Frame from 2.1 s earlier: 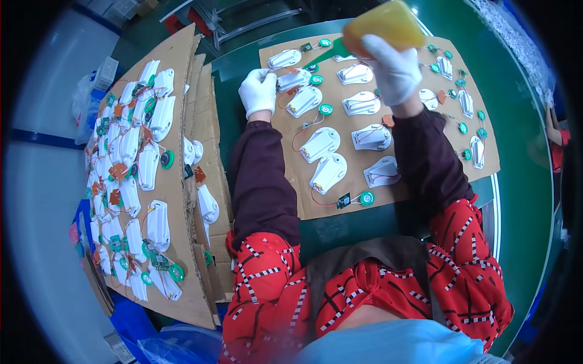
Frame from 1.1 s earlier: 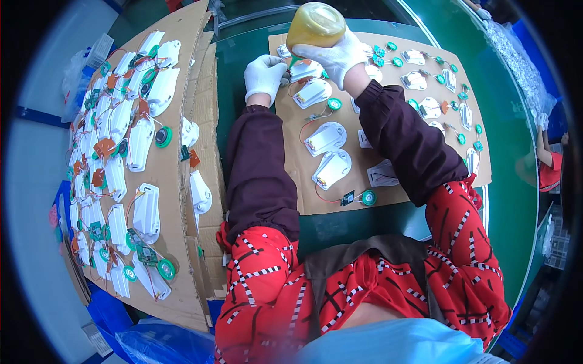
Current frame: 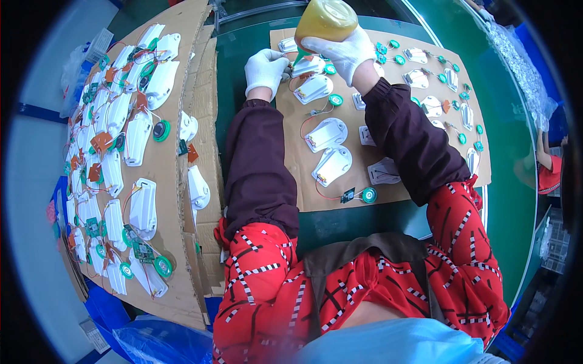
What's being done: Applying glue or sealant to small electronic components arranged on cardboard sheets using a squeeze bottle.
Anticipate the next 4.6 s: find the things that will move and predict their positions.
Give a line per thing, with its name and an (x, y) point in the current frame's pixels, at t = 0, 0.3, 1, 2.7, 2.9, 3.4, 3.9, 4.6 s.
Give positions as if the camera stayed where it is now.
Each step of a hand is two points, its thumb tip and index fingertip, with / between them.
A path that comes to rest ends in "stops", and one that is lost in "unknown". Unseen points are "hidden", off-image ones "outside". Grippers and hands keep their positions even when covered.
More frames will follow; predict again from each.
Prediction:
squeeze bottle of yellow glue with green nozzle: (325, 22) (323, 21) (336, 22) outside outside outside (314, 2) (314, 2)
left hand: (287, 60)/(285, 59) (287, 60)/(286, 58) (288, 61)/(285, 59) (280, 41)/(279, 39) stops
right hand: (305, 43)/(316, 22) (301, 41)/(314, 18) (320, 42)/(326, 22) (297, 11)/outside (293, 14)/outside (293, 7)/outside (296, 18)/outside (296, 19)/(307, 0)

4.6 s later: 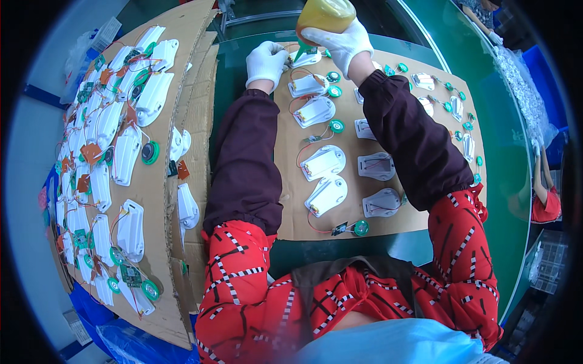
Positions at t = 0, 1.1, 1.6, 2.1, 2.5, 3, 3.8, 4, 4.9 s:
squeeze bottle of yellow glue with green nozzle: (325, 17) (543, 168) (527, 209) (457, 196) (455, 193) (458, 196) (447, 194) (440, 189) (440, 196)
left hand: (285, 53)/(283, 52) (241, 69)/(238, 69) (327, 119)/(321, 105) (374, 211)/(383, 203) (368, 189)/(371, 185) (365, 179)/(363, 174) (354, 186)/(352, 184) stops
right hand: (305, 34)/(318, 14) (545, 181)/(549, 154) (530, 220)/(534, 190) (463, 201)/(458, 181) (462, 196)/(455, 178) (464, 202)/(458, 182) (424, 214)/(465, 162) (414, 212)/(456, 158) (416, 217)/(433, 179)

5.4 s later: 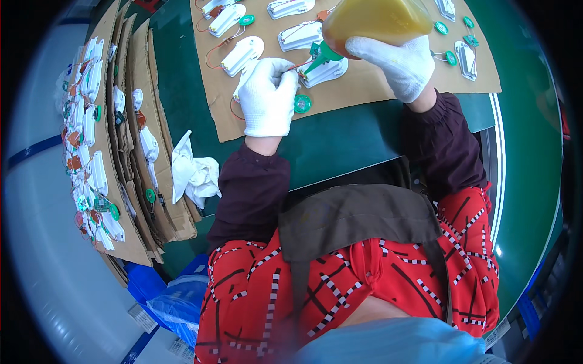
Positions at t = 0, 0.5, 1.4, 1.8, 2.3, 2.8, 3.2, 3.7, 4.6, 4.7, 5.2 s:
squeeze bottle of yellow glue with green nozzle: (373, 23) (374, 24) (448, 9) (430, 7) (380, 22) (375, 35) (379, 28) (402, 17) outside outside outside
left hand: (290, 72)/(291, 69) (292, 73)/(291, 69) (293, 74)/(289, 65) (265, 64)/(258, 47) (283, 74)/(289, 61) (294, 75)/(297, 68) unknown
right hand: (343, 48)/(351, 3) (350, 51)/(354, 22) (475, 8)/outside outside (357, 51)/outside (347, 73)/(346, 30) (359, 65)/(362, 26) (436, 43)/(400, 2) outside outside outside

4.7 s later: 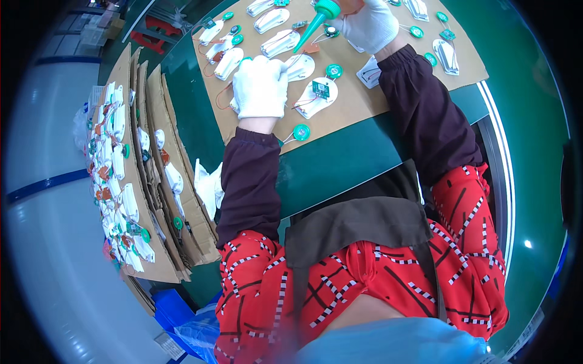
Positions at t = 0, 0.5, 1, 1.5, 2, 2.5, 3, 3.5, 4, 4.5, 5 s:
squeeze bottle of yellow glue with green nozzle: (348, 5) (342, 11) (312, 27) (293, 34) (292, 34) (290, 38) (289, 39) (289, 38) (289, 39) (293, 38) (305, 36)
left hand: (285, 74)/(279, 71) (282, 71)/(273, 69) (275, 66)/(271, 64) stops
right hand: outside outside (309, 10)/outside (290, 35)/(292, 18) (281, 46)/(278, 8) (279, 48)/(280, 5) (281, 47)/(281, 4) (280, 51)/(277, 11) (281, 50)/(282, 5) (282, 42)/(286, 8) outside

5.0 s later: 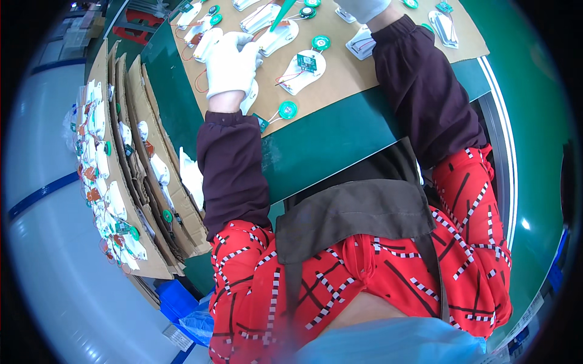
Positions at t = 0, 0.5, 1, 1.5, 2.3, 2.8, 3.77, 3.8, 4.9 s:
squeeze bottle of yellow glue with green nozzle: (288, 7) outside outside outside outside outside outside outside outside
left hand: (254, 44)/(251, 41) (163, 50)/(147, 37) (262, 18)/(251, 15) (246, 21)/(239, 20) (242, 24)/(239, 21) stops
right hand: outside outside outside outside outside outside (242, 1)/outside (243, 1)/outside outside

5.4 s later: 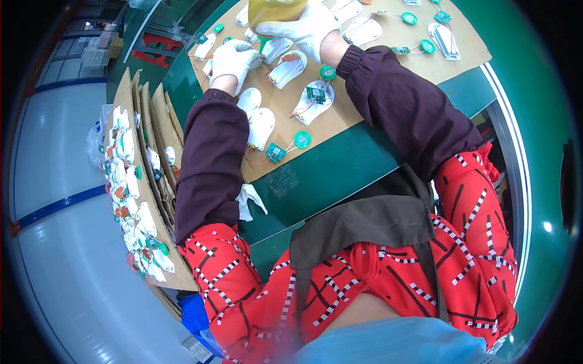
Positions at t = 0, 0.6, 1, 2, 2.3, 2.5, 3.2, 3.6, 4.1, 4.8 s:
squeeze bottle of yellow glue with green nozzle: (276, 11) (282, 9) (298, 2) outside outside outside outside outside outside outside
left hand: (257, 53)/(253, 50) (257, 53)/(253, 49) (256, 50)/(253, 49) (259, 38)/(252, 37) (261, 38)/(253, 36) (254, 38)/(249, 34) stops
right hand: (259, 30)/outside (262, 28)/outside outside outside outside outside outside outside (246, 16)/outside (242, 21)/outside

